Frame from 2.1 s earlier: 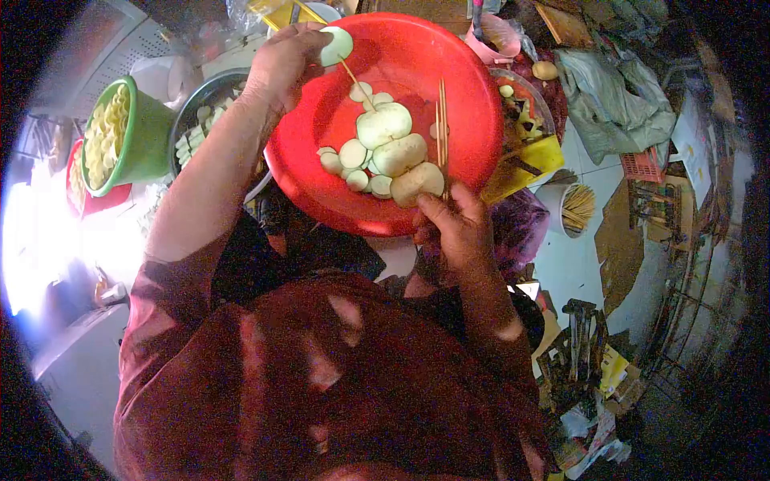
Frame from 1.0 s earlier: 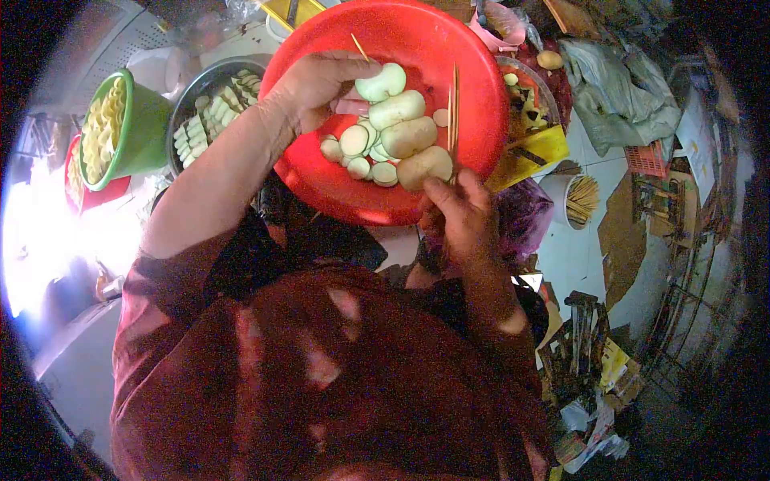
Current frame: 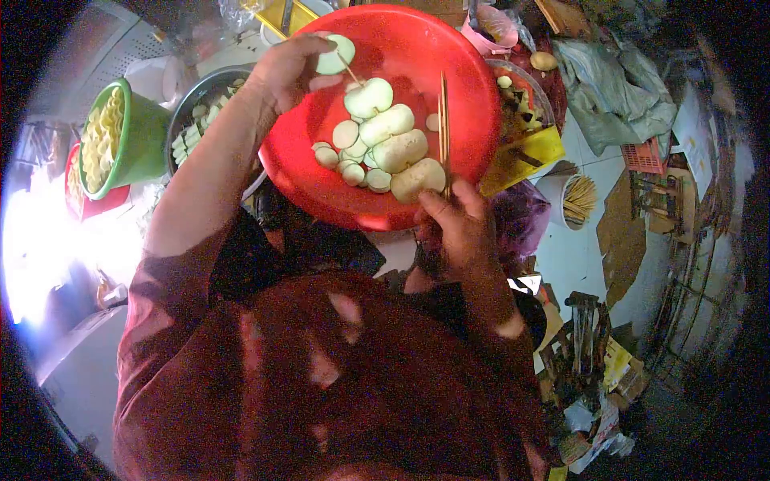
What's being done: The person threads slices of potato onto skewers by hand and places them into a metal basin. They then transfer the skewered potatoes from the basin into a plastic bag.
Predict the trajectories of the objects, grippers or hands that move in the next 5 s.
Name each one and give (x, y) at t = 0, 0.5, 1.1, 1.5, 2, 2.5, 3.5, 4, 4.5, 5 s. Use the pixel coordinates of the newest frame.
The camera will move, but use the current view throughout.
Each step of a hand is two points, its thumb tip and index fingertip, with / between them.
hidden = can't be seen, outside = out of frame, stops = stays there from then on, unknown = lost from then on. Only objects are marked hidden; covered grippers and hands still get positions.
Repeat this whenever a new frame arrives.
potato slice: (368, 97) (371, 95) (362, 95) (376, 96) (382, 97) (376, 105) (370, 100) (373, 100) (383, 91) (383, 101)
potato slice: (334, 54) (340, 46) (341, 60) (363, 78) (372, 81) (365, 89) (359, 81) (363, 82) (373, 71) (374, 78)
potato slice: hidden hidden hidden hidden hidden (344, 77) (345, 55) (355, 65) (364, 57) (362, 59)
left hand: (330, 42)/(341, 41) (333, 37)/(340, 30) (327, 41)/(340, 40) (356, 64)/(367, 73) (351, 127)/(349, 123) (346, 70)/(348, 76) (333, 38)/(343, 41) (351, 52)/(359, 58) (379, 82)/(388, 81) (377, 86)/(386, 89)

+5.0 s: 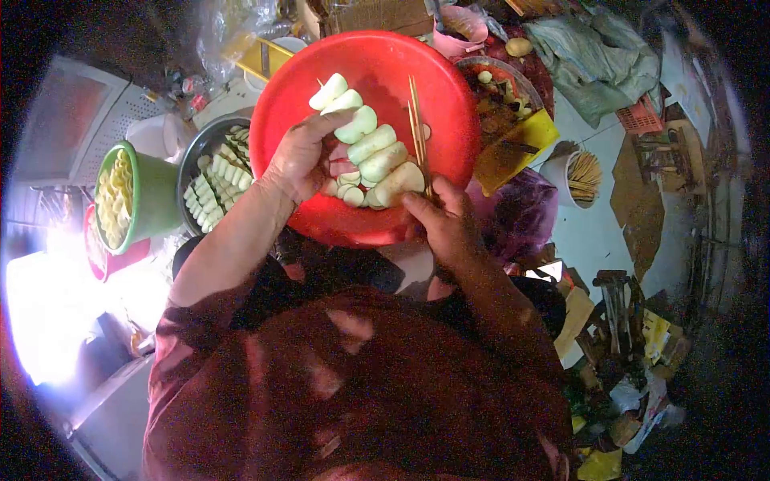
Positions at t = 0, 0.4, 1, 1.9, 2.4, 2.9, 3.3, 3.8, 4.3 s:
wooden skewer with potato slices: (369, 142) (365, 147) (369, 145) (310, 182) (163, 162) (197, 208) (198, 211) hidden hidden
wooden skewer with potato slices: hidden hidden hidden hidden hidden hidden hidden (423, 160) (456, 168)
bunch of bare wooden skewers: (420, 138) (412, 142) (421, 143) (374, 199) (368, 171) (358, 168) (354, 159) (441, 136) (483, 152)
potato slice: (356, 125) (354, 132) (356, 127) (291, 165) (144, 157) hidden hidden hidden hidden
potato slice: (343, 106) (341, 116) (345, 111) (274, 152) (129, 154) hidden hidden hidden hidden
potato slice: (328, 91) (331, 98) (334, 94) (256, 136) (116, 149) hidden hidden hidden hidden
left hand: (347, 113)/(359, 113) (320, 92)/(331, 93) (323, 103)/(337, 105) (289, 167)/(308, 158) (144, 171)/(147, 164) (192, 206)/(198, 205) (192, 208)/(191, 207) (319, 137)/(322, 129) (344, 154)/(336, 147)
right hand: (408, 194)/(407, 190) (406, 199)/(408, 188) (406, 198)/(408, 199) (364, 245)/(357, 238) (371, 219)/(362, 211) (356, 203)/(352, 198) (355, 189)/(348, 188) (434, 187)/(413, 172) (472, 213)/(454, 196)

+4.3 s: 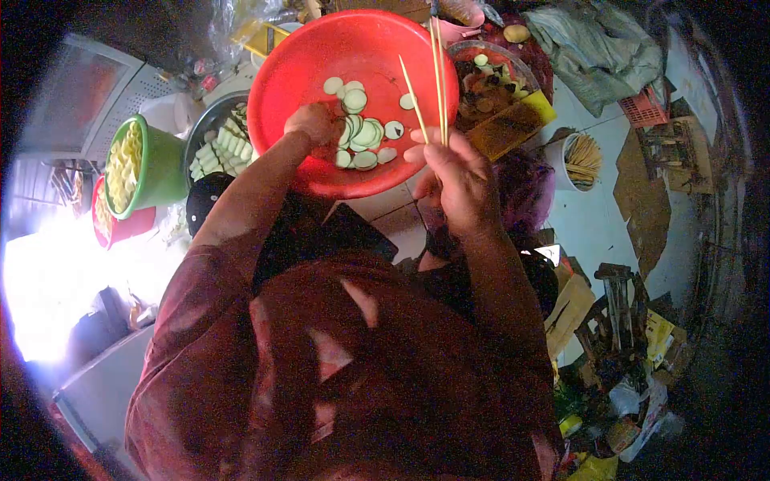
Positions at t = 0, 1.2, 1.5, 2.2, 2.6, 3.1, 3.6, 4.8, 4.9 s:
wooden skewer with potato slices: (415, 106) (352, 108) (348, 115) (334, 94) (349, 89) (360, 89) (331, 96) (352, 96) (354, 95)
bunch of bare wooden skewers: (440, 90) (379, 93) (373, 95) (374, 102) (383, 95) (392, 94) (370, 93) (385, 96) (387, 94)
potato slice: hidden (332, 84) (330, 89) (306, 61) (376, 129) (382, 126) (370, 140) (377, 134) (379, 134)
potato slice: hidden hidden hidden hidden hidden hidden (296, 52) (363, 112) (362, 110)
left hand: (336, 123)/(330, 117) (321, 71)/(325, 70) (320, 73)/(327, 73) (296, 48)/(310, 47) (361, 103)/(369, 105) (344, 123)/(339, 119) (287, 48)/(293, 45) (354, 94)/(365, 97) (356, 91)/(364, 96)
right hand: (432, 145)/(417, 134) (370, 141)/(369, 132) (365, 145)/(365, 134) (372, 149)/(371, 145) (379, 134)/(378, 136) (388, 136)/(388, 147) (376, 150)/(373, 152) (385, 144)/(385, 151) (386, 143)/(389, 152)

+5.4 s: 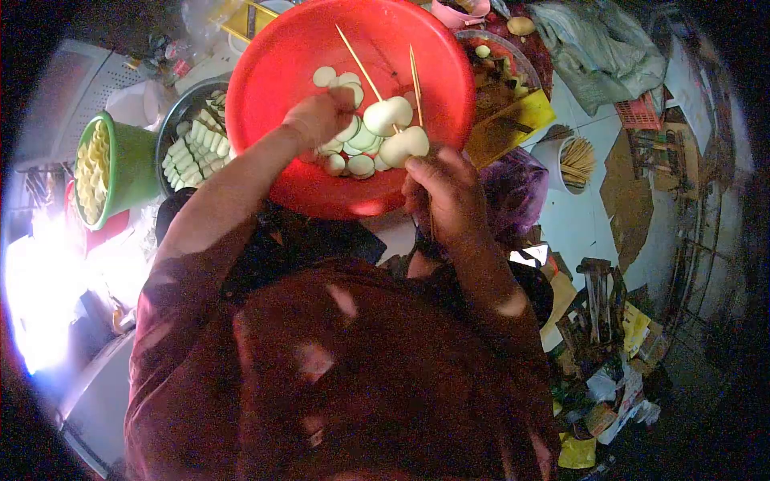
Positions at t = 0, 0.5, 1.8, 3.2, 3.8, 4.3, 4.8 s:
wooden skewer with potato slices: (381, 102) (367, 114) (357, 109) (364, 120) (352, 115) (352, 113) (381, 99)
bunch of bare wooden skewers: (419, 102) (404, 108) (394, 102) (401, 110) (392, 107) (392, 105) (422, 100)
potato slice: (404, 147) (397, 161) (389, 159) (394, 163) (387, 164) (385, 163) (407, 150)
potato slice: (387, 117) (378, 133) (369, 131) (374, 135) (365, 135) (365, 135) (390, 120)
potato slice: hidden (332, 65) (341, 86) (359, 109) (347, 109) (350, 107) (379, 95)
potato slice: hidden hidden hidden (329, 89) (299, 43) (316, 59) (366, 76)
left hand: (344, 120)/(345, 109) (319, 50)/(330, 51) (332, 66)/(347, 70) (330, 85)/(337, 78) (279, 39)/(287, 34) (305, 44)/(320, 47) (337, 65)/(341, 68)
right hand: (412, 161)/(411, 174) (407, 175)/(402, 180) (393, 177)/(390, 172) (403, 172)/(403, 181) (394, 178)/(393, 182) (391, 175)/(389, 175) (412, 164)/(410, 165)

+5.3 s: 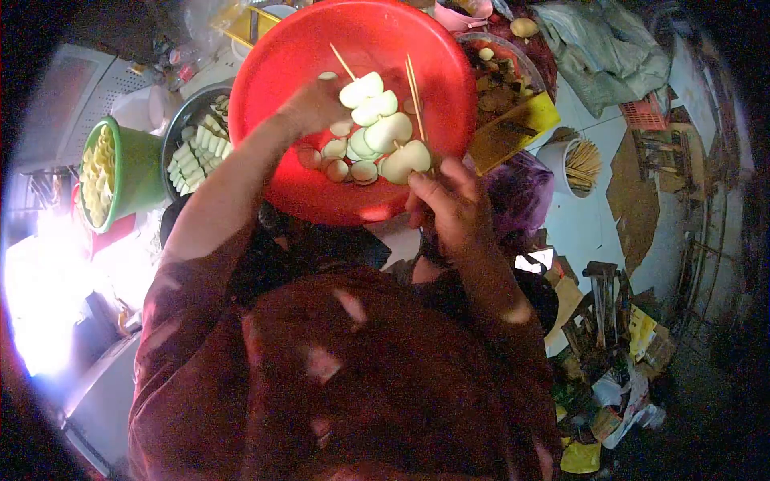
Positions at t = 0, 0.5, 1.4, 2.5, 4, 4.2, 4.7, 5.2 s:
wooden skewer with potato slices: (379, 117) (343, 124) (352, 122) (384, 111) (351, 117) (354, 118) (371, 110) (382, 109)
bunch of bare wooden skewers: (417, 108) (387, 109) (391, 111) (427, 108) (398, 112) (399, 113) (423, 111) (431, 109)
potato slice: (405, 162) (383, 174) (391, 176) (414, 161) (393, 174) (394, 174) (409, 164) (413, 163)
potato slice: (389, 132) (359, 145) (370, 146) (397, 131) (373, 146) (374, 146) (388, 135) (396, 131)
potato slice: (374, 108) (341, 120) (352, 122) (382, 107) (356, 122) (359, 122) (372, 110) (383, 107)
potato slice: (361, 90) (323, 102) (336, 100) (369, 90) (340, 104) (343, 103) (357, 93) (371, 90)
potato slice: hidden (279, 47) (304, 56) (356, 70) (323, 83) (327, 82) (344, 74) (357, 70)
potato slice: hidden hidden hidden hidden (308, 58) (318, 63) (334, 60) (349, 57)
left hand: (341, 117)/(353, 105) (270, 41)/(278, 34) (293, 41)/(305, 37) (360, 137)/(358, 127) (296, 45)/(310, 47) (307, 54)/(322, 57) (311, 50)/(322, 55) (363, 136)/(362, 126)
right hand: (414, 175)/(414, 180) (391, 188)/(387, 191) (400, 189)/(396, 188) (422, 177)/(424, 184) (402, 187)/(400, 184) (401, 187)/(400, 184) (418, 177)/(413, 176) (422, 174)/(419, 175)

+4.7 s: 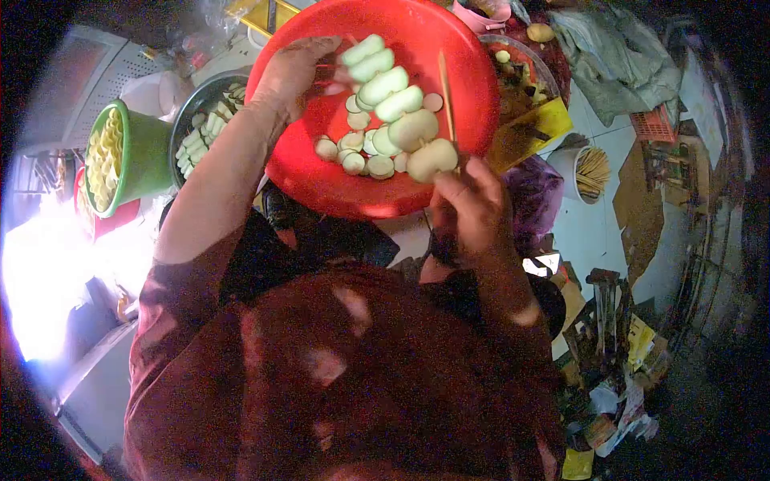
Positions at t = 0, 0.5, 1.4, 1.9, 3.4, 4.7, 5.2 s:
wooden skewer with potato slices: (397, 103) (408, 103) (378, 104) (376, 106) (376, 90) (356, 104) (363, 107)
bunch of bare wooden skewers: (449, 108) (457, 106) (432, 105) (428, 111) (426, 108) (406, 110) (415, 110)
potato slice: (432, 160) (437, 159) (421, 168) (419, 171) (404, 163) (393, 169) (400, 170)
potato slice: (413, 130) (421, 126) (401, 138) (399, 142) (394, 134) (379, 143) (385, 143)
potato slice: (398, 103) (409, 101) (384, 112) (384, 117) (385, 109) (367, 120) (374, 120)
potato slice: (384, 85) (398, 83) (368, 93) (368, 96) (375, 88) (354, 101) (360, 101)
potato slice: (372, 65) (385, 62) (352, 72) (352, 75) (361, 65) (339, 81) (346, 82)
potato slice: (362, 51) (378, 48) (341, 56) (341, 58) (350, 46) (329, 62) (338, 67)
potato slice: hidden hidden (324, 34) (332, 42) (341, 29) (327, 45) (335, 49)
left hand: (336, 40)/(347, 45) (381, 130)/(379, 120) (307, 29)/(314, 26) (328, 30)/(332, 37) (359, 76)/(372, 76) (320, 41)/(329, 39) (326, 46)/(338, 48)
right hand: (442, 173)/(435, 172) (446, 171)/(441, 171) (431, 182)/(427, 181) (426, 183)/(424, 181) (414, 177)/(414, 176) (400, 182)/(403, 182) (411, 183)/(412, 184)

